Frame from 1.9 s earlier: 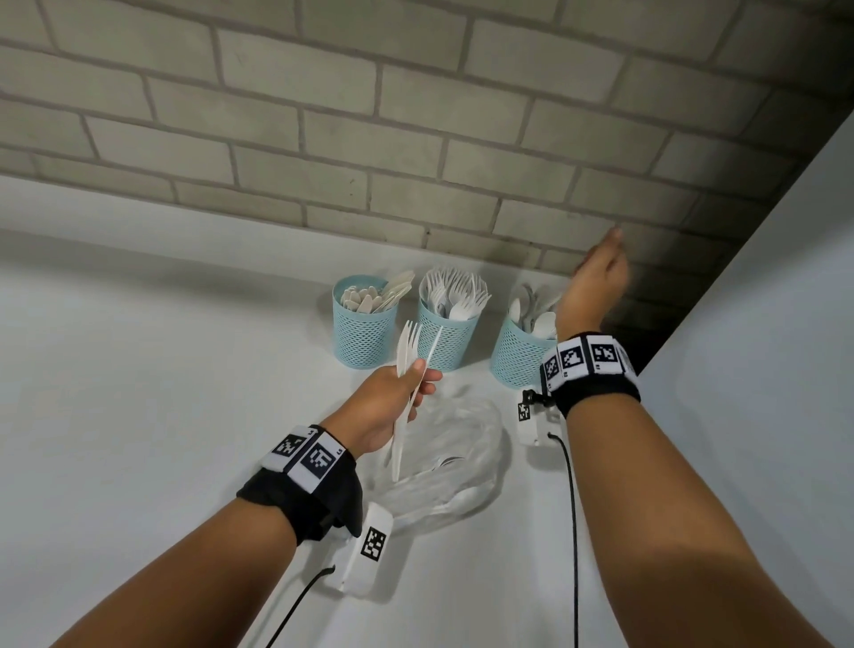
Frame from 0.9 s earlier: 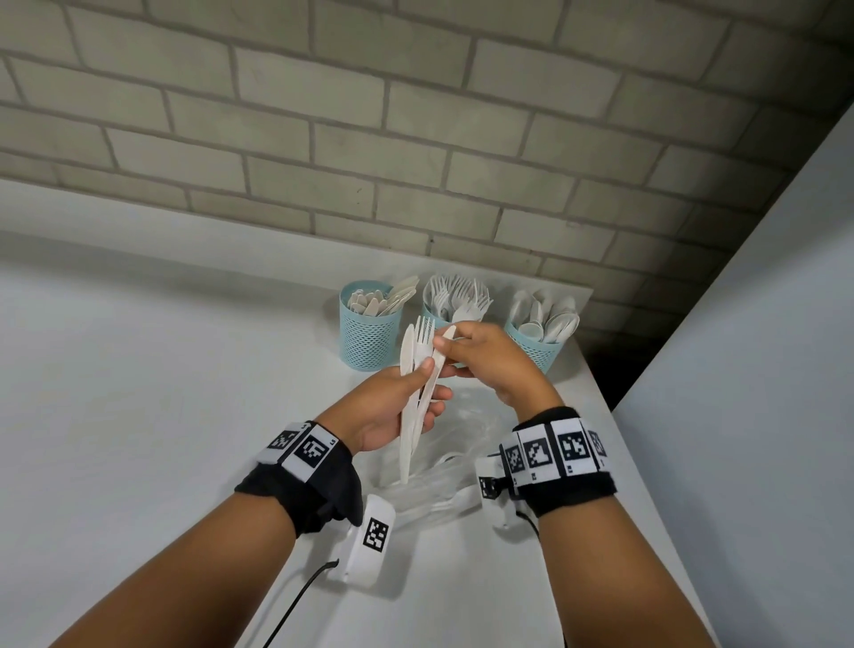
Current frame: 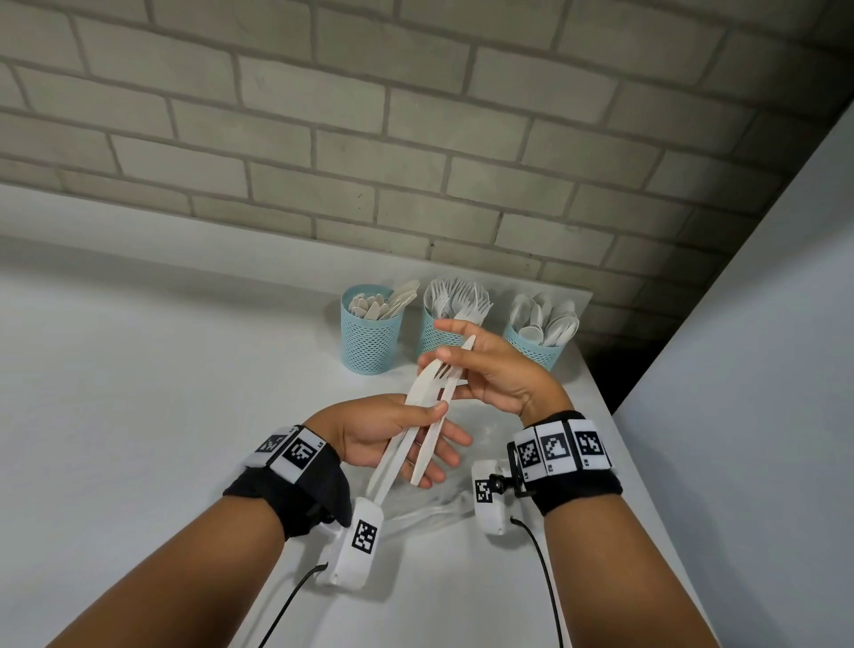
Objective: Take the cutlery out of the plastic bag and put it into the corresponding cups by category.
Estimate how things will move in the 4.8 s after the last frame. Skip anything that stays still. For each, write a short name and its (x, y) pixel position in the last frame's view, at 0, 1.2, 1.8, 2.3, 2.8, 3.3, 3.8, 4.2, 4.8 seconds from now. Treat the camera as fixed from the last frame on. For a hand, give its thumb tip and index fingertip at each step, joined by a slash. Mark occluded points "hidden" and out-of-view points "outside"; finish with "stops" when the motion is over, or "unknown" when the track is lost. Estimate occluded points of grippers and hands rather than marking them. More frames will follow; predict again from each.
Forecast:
clear plastic bag: (447, 488) (447, 488) (447, 488) (447, 488) (447, 488) (447, 488) (440, 470) (449, 474) (453, 473)
pair of white plastic knives: (435, 412) (407, 304) (389, 286) hidden hidden hidden hidden hidden hidden
white plastic fork: (408, 428) (364, 343) (328, 343) (392, 354) (476, 282) hidden hidden hidden hidden
left hand: (461, 405)/(472, 443) (377, 351)/(394, 355) (329, 330)/(357, 334) (395, 341)/(418, 353) (411, 390)/(411, 385) (385, 426)/(404, 423) (445, 484)/(430, 461) (442, 521)/(424, 476) (446, 500)/(427, 481)
right hand: (434, 349)/(429, 323) (421, 261)/(426, 268) (376, 269)/(385, 266) (385, 298)/(383, 295) (497, 237)/(492, 231) (479, 271)/(471, 263) (465, 444)/(465, 441) (494, 462)/(477, 450) (497, 457)/(474, 425)

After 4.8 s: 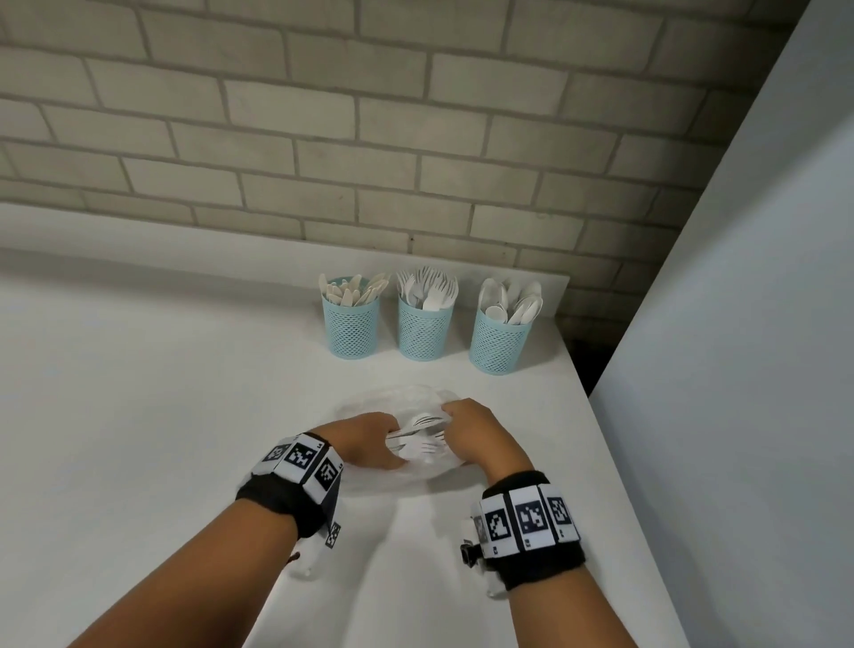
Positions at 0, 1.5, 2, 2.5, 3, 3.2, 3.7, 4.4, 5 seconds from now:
pair of white plastic knives: hidden (414, 356) (419, 362) (410, 348) (398, 346) (394, 339) (390, 197) (356, 256) hidden
bunch of white plastic forks: (414, 436) (394, 368) (382, 374) (371, 385) (363, 380) (360, 375) (331, 315) (321, 328) (365, 343)
left hand: (410, 462)/(397, 447) (416, 356)/(432, 347) (404, 363)/(424, 351) (399, 370)/(414, 366) (393, 370)/(403, 367) (388, 367)/(397, 363) (344, 302)/(352, 297) (333, 311)/(339, 310) (380, 321)/(392, 325)
right hand: (455, 422)/(439, 397) (412, 317)/(411, 315) (421, 329)/(418, 326) (403, 306)/(405, 303) (376, 312)/(373, 316) (377, 305)/(377, 308) (395, 170)/(401, 183) (344, 238)/(349, 236) (365, 303)/(365, 294)

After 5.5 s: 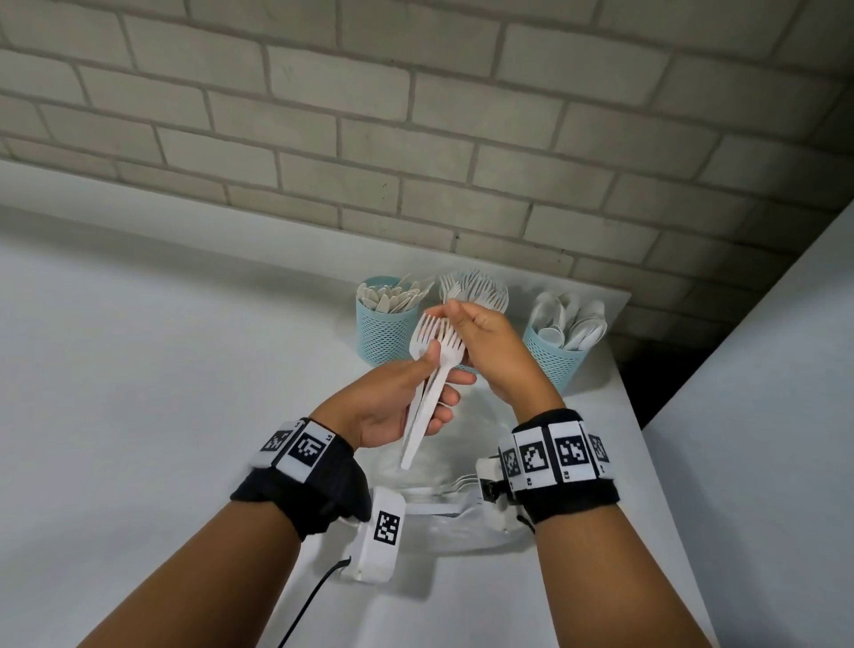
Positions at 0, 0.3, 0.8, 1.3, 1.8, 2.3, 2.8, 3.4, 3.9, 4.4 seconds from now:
clear plastic bag: (440, 494) (440, 494) (440, 494) (440, 494) (440, 494) (440, 494) (440, 494) (452, 466) (451, 479) (442, 473)
bunch of white plastic forks: (428, 387) (430, 395) (518, 280) (475, 300) hidden hidden hidden hidden hidden hidden
white plastic fork: hidden hidden hidden hidden hidden hidden (462, 479) (467, 457) (463, 429) (453, 384)
left hand: (439, 339)/(474, 381) (463, 361)/(474, 398) (446, 399)/(424, 368) (387, 419)/(417, 415) (418, 421)/(432, 400) (463, 481)/(440, 465) (449, 499)/(435, 483) (454, 467)/(436, 454) (467, 454)/(421, 436) (462, 395)/(456, 422)
right hand: (441, 304)/(422, 313) (431, 332)/(432, 339) (544, 237)/(547, 248) (481, 265)/(484, 270) (477, 294)/(476, 267) (485, 434)/(472, 423) (494, 464)/(475, 436) (515, 454)/(486, 427) (507, 454)/(498, 444) (471, 393)/(465, 356)

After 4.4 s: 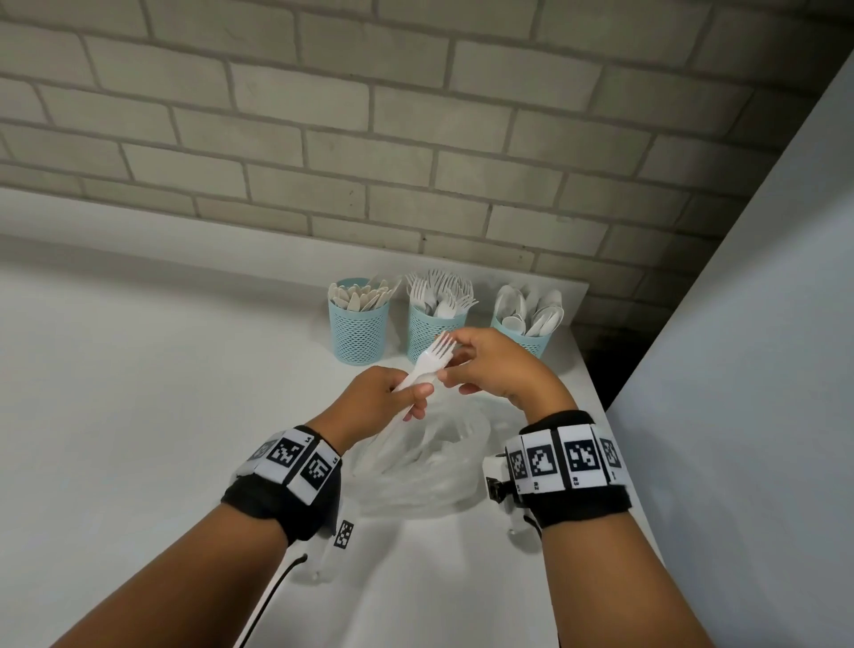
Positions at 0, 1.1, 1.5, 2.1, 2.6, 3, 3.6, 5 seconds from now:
pair of white plastic knives: hidden (411, 378) (433, 283) (366, 266) hidden hidden hidden hidden
white plastic fork: (422, 371) (387, 363) (362, 341) (326, 341) (356, 334) (455, 251) hidden hidden
white plastic spoons: hidden hidden (407, 448) (407, 448) (407, 448) hidden hidden (385, 396)
white plastic fork: hidden hidden hidden (426, 451) (426, 451) (426, 451) (426, 448) (375, 394)
left hand: (431, 381)/(426, 406) (412, 362)/(424, 362) (385, 332)/(400, 337) (325, 312)/(352, 320) (360, 310)/(383, 326) (430, 409)/(412, 417) (414, 471)/(404, 454) (399, 380)/(416, 384)
right hand: (439, 378)/(433, 345) (422, 332)/(418, 320) (455, 245)/(454, 237) (373, 246)/(361, 230) (341, 277)/(340, 278) (490, 199)/(480, 209) (439, 281)/(431, 270) (384, 371)/(390, 348)

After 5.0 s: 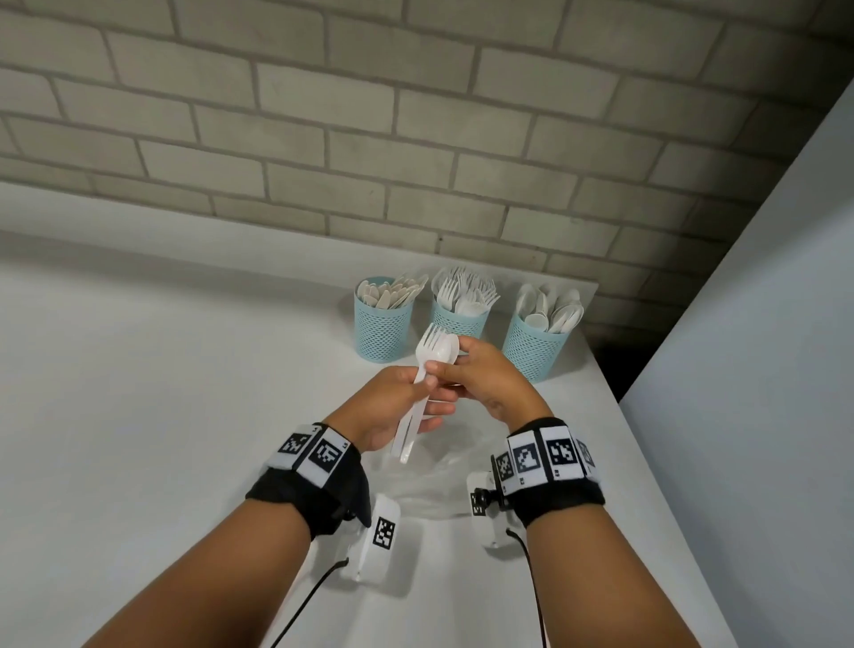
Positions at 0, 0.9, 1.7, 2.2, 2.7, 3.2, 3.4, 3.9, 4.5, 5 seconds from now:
clear plastic bag: (434, 474) (434, 474) (434, 474) (434, 474) (434, 474) (434, 474) (434, 474) (428, 455) (424, 452) (425, 435)
white plastic spoons: (427, 390) (430, 377) (455, 350) (557, 280) hidden hidden hidden hidden hidden hidden
white plastic fork: (418, 387) (409, 371) (412, 355) (433, 360) (448, 357) (473, 286) (488, 257) hidden hidden hidden
left hand: (438, 375)/(454, 378) (430, 357)/(444, 364) (436, 351)/(444, 357) (438, 332)/(466, 357) (450, 349)/(471, 351) (429, 346)/(449, 371) (422, 412)/(430, 426) (412, 477)/(423, 450) (415, 492)/(412, 424) (415, 460)/(411, 417)
right hand: (422, 366)/(425, 344) (448, 332)/(432, 322) (478, 307)/(468, 307) (592, 241)/(580, 236) (522, 262)/(522, 253) (502, 250)/(490, 248) (523, 222)/(509, 210) (449, 284)/(446, 267) (463, 469)/(453, 427) (475, 445)/(470, 395)

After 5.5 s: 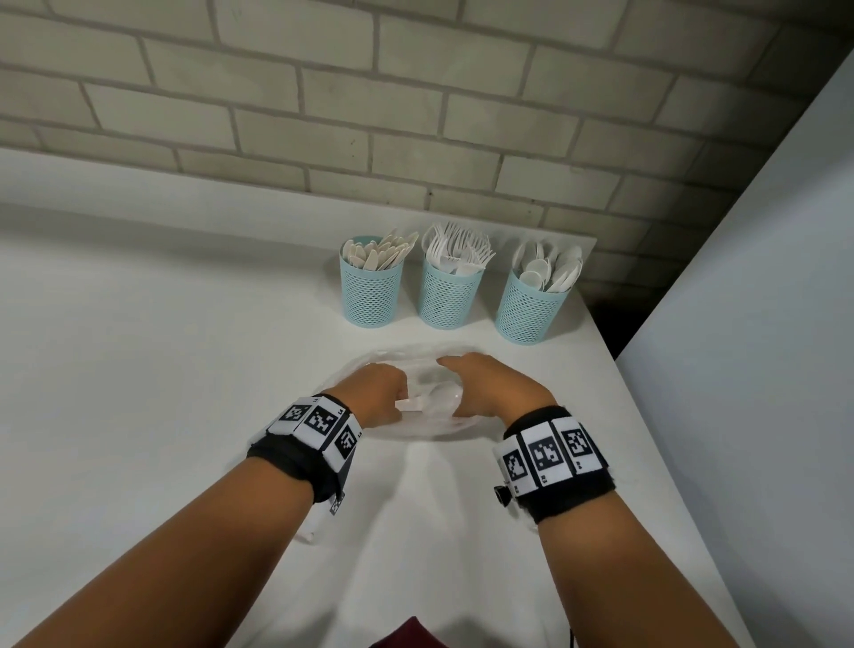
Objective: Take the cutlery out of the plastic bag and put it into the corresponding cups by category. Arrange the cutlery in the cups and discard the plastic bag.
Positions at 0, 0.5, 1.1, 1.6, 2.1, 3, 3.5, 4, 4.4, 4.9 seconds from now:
white plastic spoons: (424, 399) (422, 385) (417, 365) (425, 343) (492, 285) hidden hidden hidden hidden hidden
large bunch of white plastic knives: (376, 253) (376, 253) (376, 253) (376, 253) (376, 253) (376, 253) (379, 251) (361, 239) (369, 235) (371, 235)
left hand: (400, 409)/(403, 394) (395, 404)/(401, 405) (427, 364)/(429, 387) (426, 333)/(445, 353) (422, 319)/(431, 332) (393, 300)/(340, 273) (391, 295)/(334, 249) (397, 293)/(377, 253) (396, 296)/(360, 259) (398, 300)/(356, 260)
right hand: (454, 413)/(438, 356) (464, 437)/(453, 351) (435, 357)/(428, 346) (436, 307)/(441, 285) (521, 244)/(519, 243) (545, 249)/(542, 243) (363, 284)/(403, 243) (330, 252)/(400, 201) (351, 232)/(363, 215) (342, 232)/(402, 192)

